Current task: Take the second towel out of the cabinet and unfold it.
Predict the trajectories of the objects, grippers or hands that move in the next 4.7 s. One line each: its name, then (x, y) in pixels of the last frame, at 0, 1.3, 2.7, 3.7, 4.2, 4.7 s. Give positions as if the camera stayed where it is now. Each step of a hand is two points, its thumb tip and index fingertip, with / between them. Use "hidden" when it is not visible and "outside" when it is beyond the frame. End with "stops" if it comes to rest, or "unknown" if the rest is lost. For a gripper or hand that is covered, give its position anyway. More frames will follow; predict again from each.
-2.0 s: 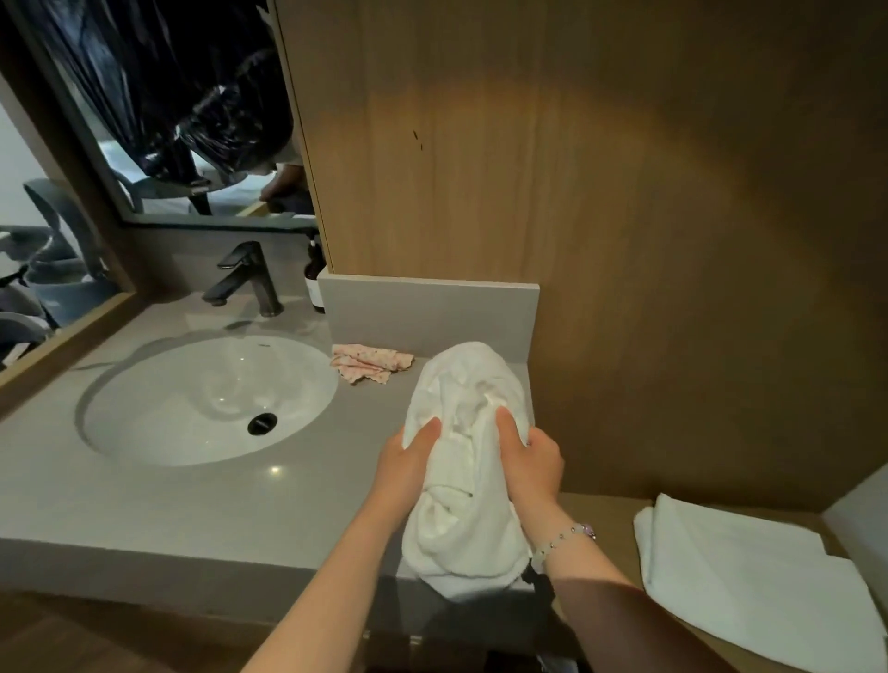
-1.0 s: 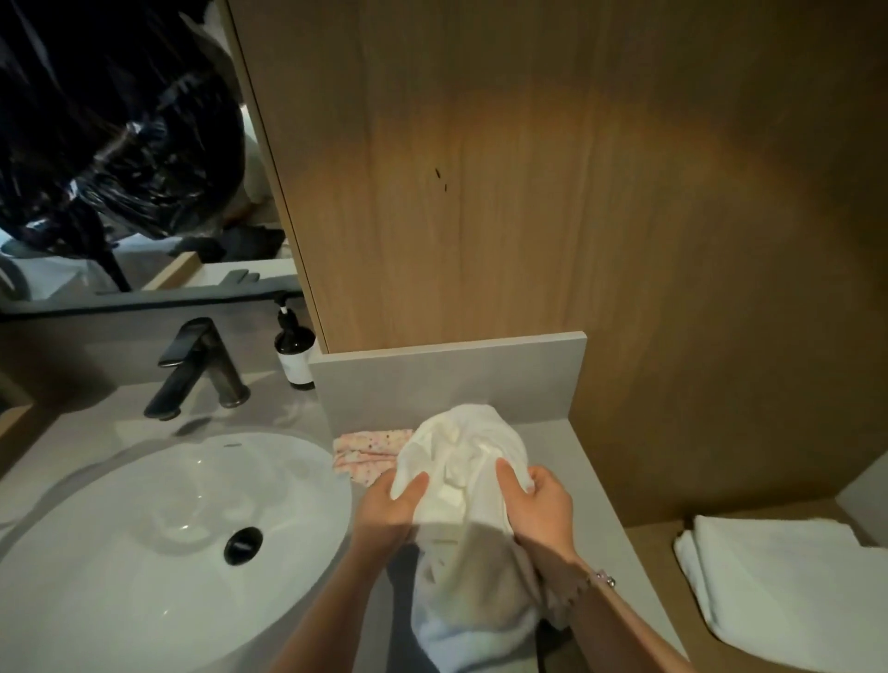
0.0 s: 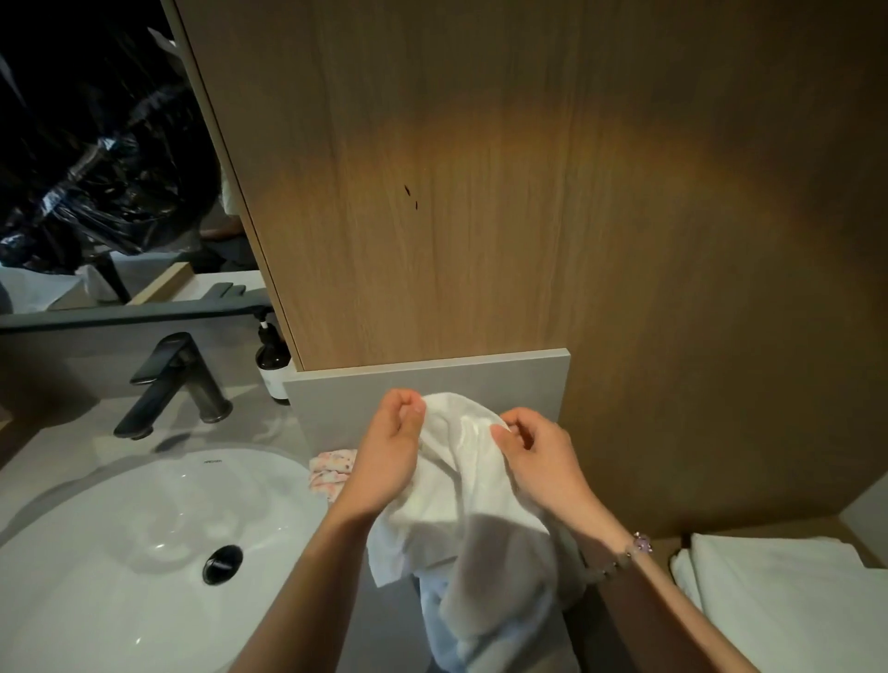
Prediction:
white towel: (469, 525) (449, 531) (408, 460) (443, 384) (426, 497) (421, 494)
left hand: (414, 399)/(425, 412) (465, 460)/(445, 468) (356, 338)/(370, 332) (311, 133)/(297, 173) (371, 350)/(380, 334) (260, 369)/(280, 386)
right hand: (493, 422)/(496, 442) (445, 439)/(449, 442) (435, 420)/(446, 429) (491, 170)/(487, 197) (431, 401)/(427, 427) (444, 476)/(499, 476)

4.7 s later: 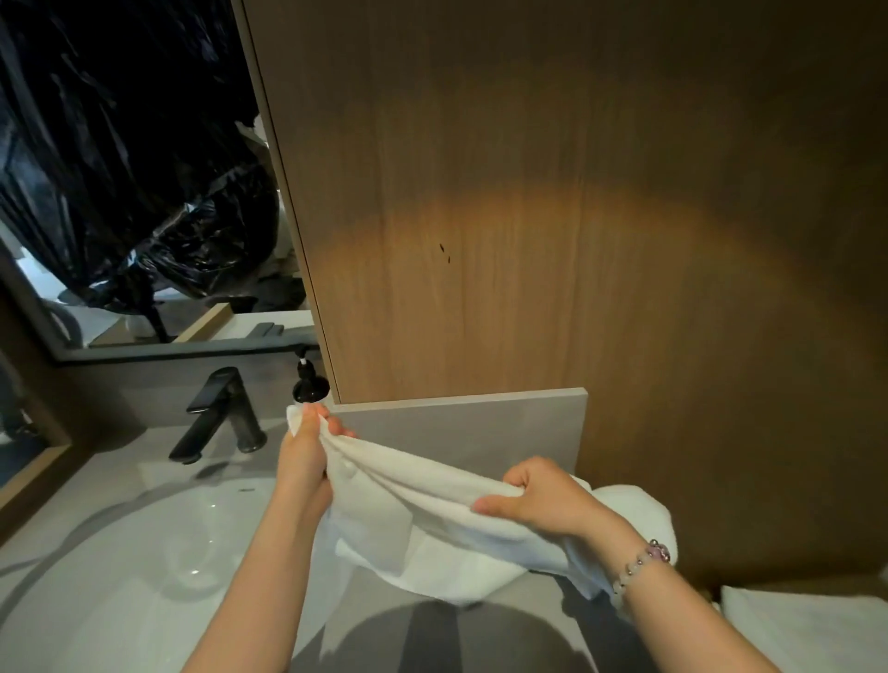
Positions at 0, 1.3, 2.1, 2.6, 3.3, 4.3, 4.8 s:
white towel: (451, 520) (479, 521) (463, 515) (470, 522) (440, 520) (443, 530) (423, 530)
left hand: (307, 401)/(325, 416) (417, 430)/(429, 459) (381, 425)/(400, 458) (421, 418)/(427, 456) (363, 424)/(382, 442) (406, 417)/(417, 444) (378, 408)/(392, 436)
right hand: (472, 504)/(523, 506) (501, 468)/(538, 473) (520, 421)/(526, 451) (505, 457)/(505, 452) (519, 429)/(537, 451) (543, 456)/(538, 472) (492, 515)/(507, 428)

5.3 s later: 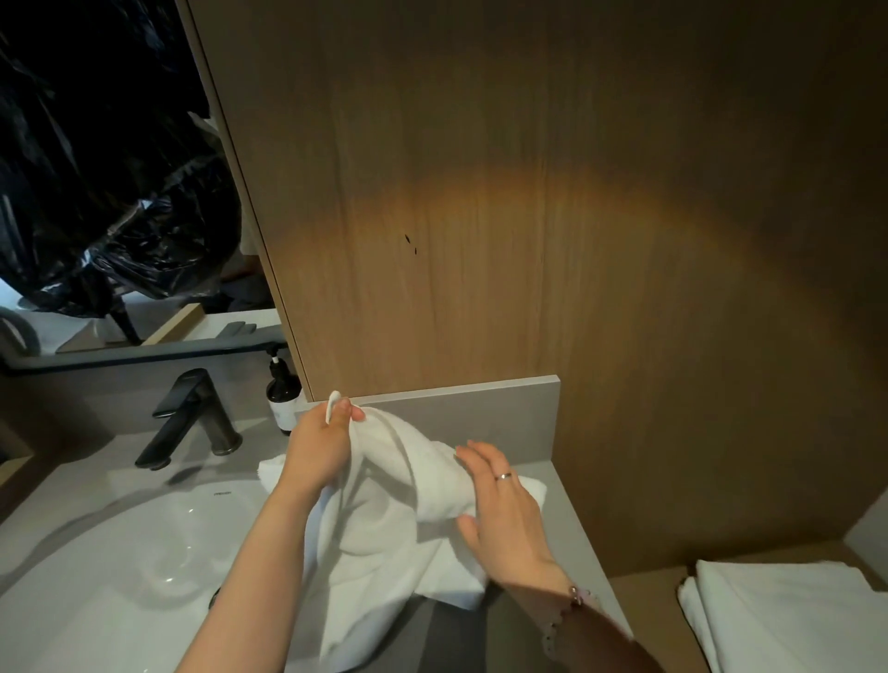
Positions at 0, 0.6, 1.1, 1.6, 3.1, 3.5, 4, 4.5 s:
white towel: (395, 525) (415, 519) (420, 521) (435, 534) (445, 526) (478, 514) (482, 502) (514, 499)
left hand: (339, 396)/(365, 417) (359, 402)/(383, 414) (402, 396)/(410, 410) (466, 424)/(455, 430) (452, 405)/(446, 379) (476, 428)/(454, 450) (463, 398)/(454, 417) (445, 450)/(444, 468)
right hand: (452, 502)/(451, 438) (477, 383)/(483, 427) (481, 375)/(484, 402) (456, 388)/(433, 401) (489, 395)/(470, 391) (510, 388)/(502, 358) (526, 378)/(516, 364) (557, 358)/(541, 345)

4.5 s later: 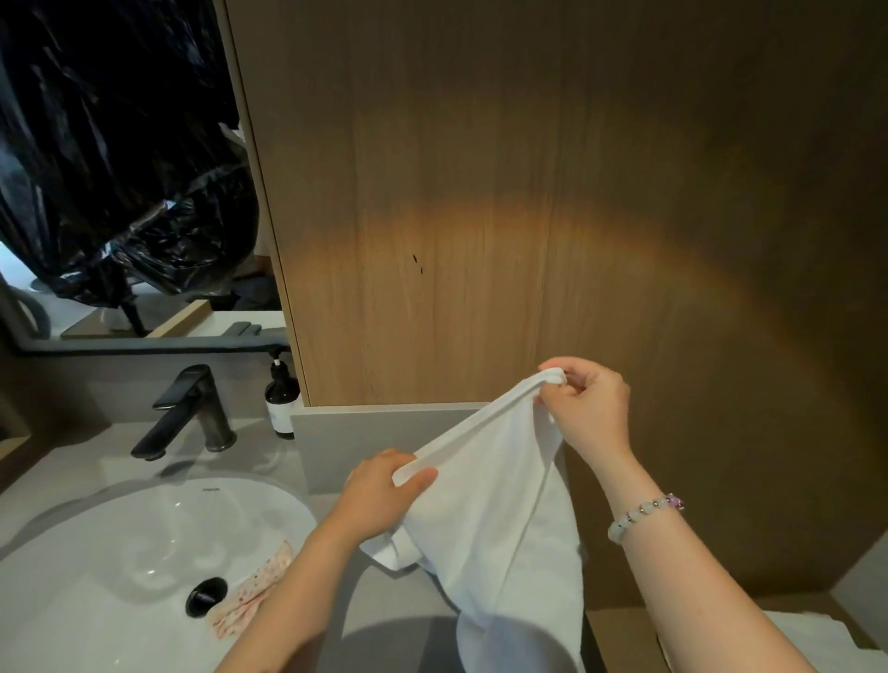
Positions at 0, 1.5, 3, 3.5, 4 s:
white towel: (497, 520) hidden (426, 612) (415, 596) (417, 594)
right hand: (549, 385)/(535, 371) outside (542, 507)/(539, 495) (532, 502)/(532, 488) (529, 494)/(528, 479)

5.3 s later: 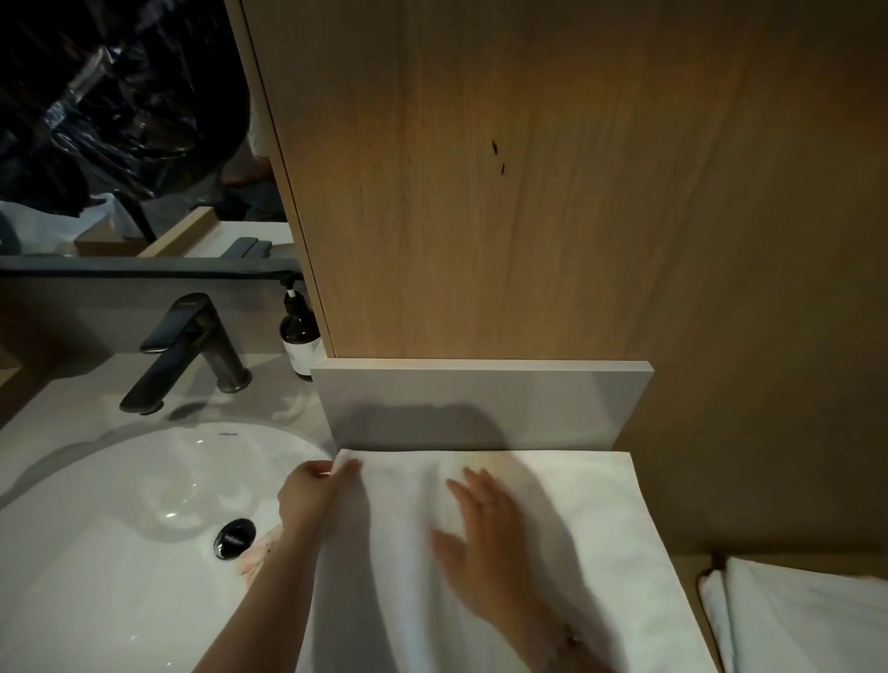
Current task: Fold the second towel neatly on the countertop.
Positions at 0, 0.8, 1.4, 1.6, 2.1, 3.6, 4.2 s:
white towel: (493, 569) (501, 596) (510, 669) outside outside outside outside
left hand: (353, 457)/(345, 470) (416, 526)/(398, 467) (448, 580)/(418, 526) (451, 613)/(413, 529) outside/(405, 610) outside outside
right hand: (435, 515)/(451, 487) (471, 520)/(483, 517) (483, 605)/(484, 592) (546, 613)/(549, 543) outside/(492, 666) outside outside

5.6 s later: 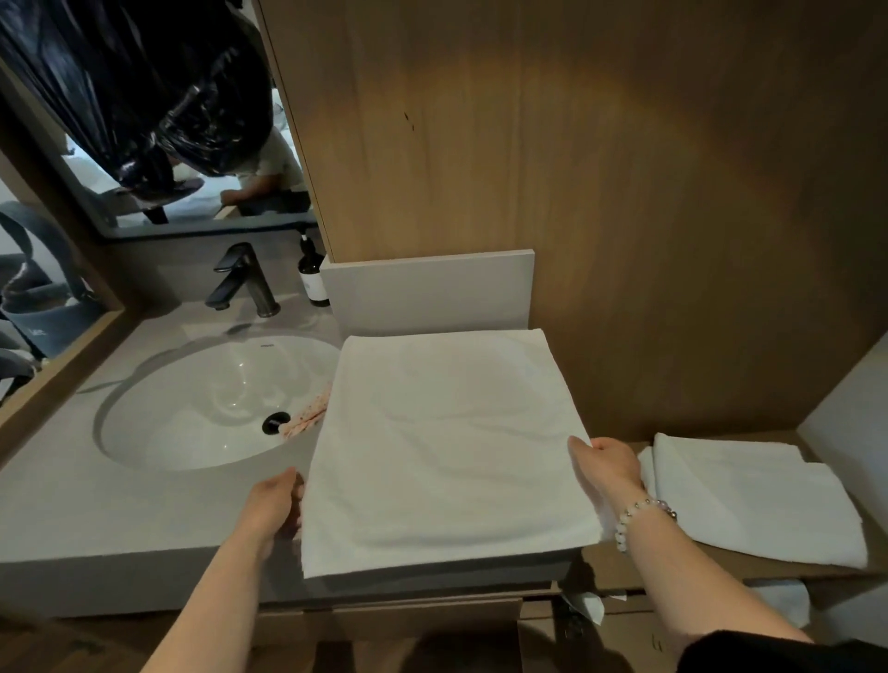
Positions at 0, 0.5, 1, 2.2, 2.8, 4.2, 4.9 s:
white towel: (448, 444) (454, 439) (456, 441) (455, 449) (458, 461) (456, 403) (453, 400)
left hand: (293, 470)/(308, 491) (331, 453)/(328, 457) (333, 410)/(331, 426) (315, 503)/(304, 506) (317, 564)/(302, 579) (324, 412)/(333, 439) (328, 401)/(327, 413)
right hand: (575, 437)/(575, 455) (585, 420)/(584, 427) (569, 381)/(564, 389) (605, 453)/(602, 459) (616, 533)/(628, 519) (578, 379)/(582, 394) (558, 377)/(574, 388)

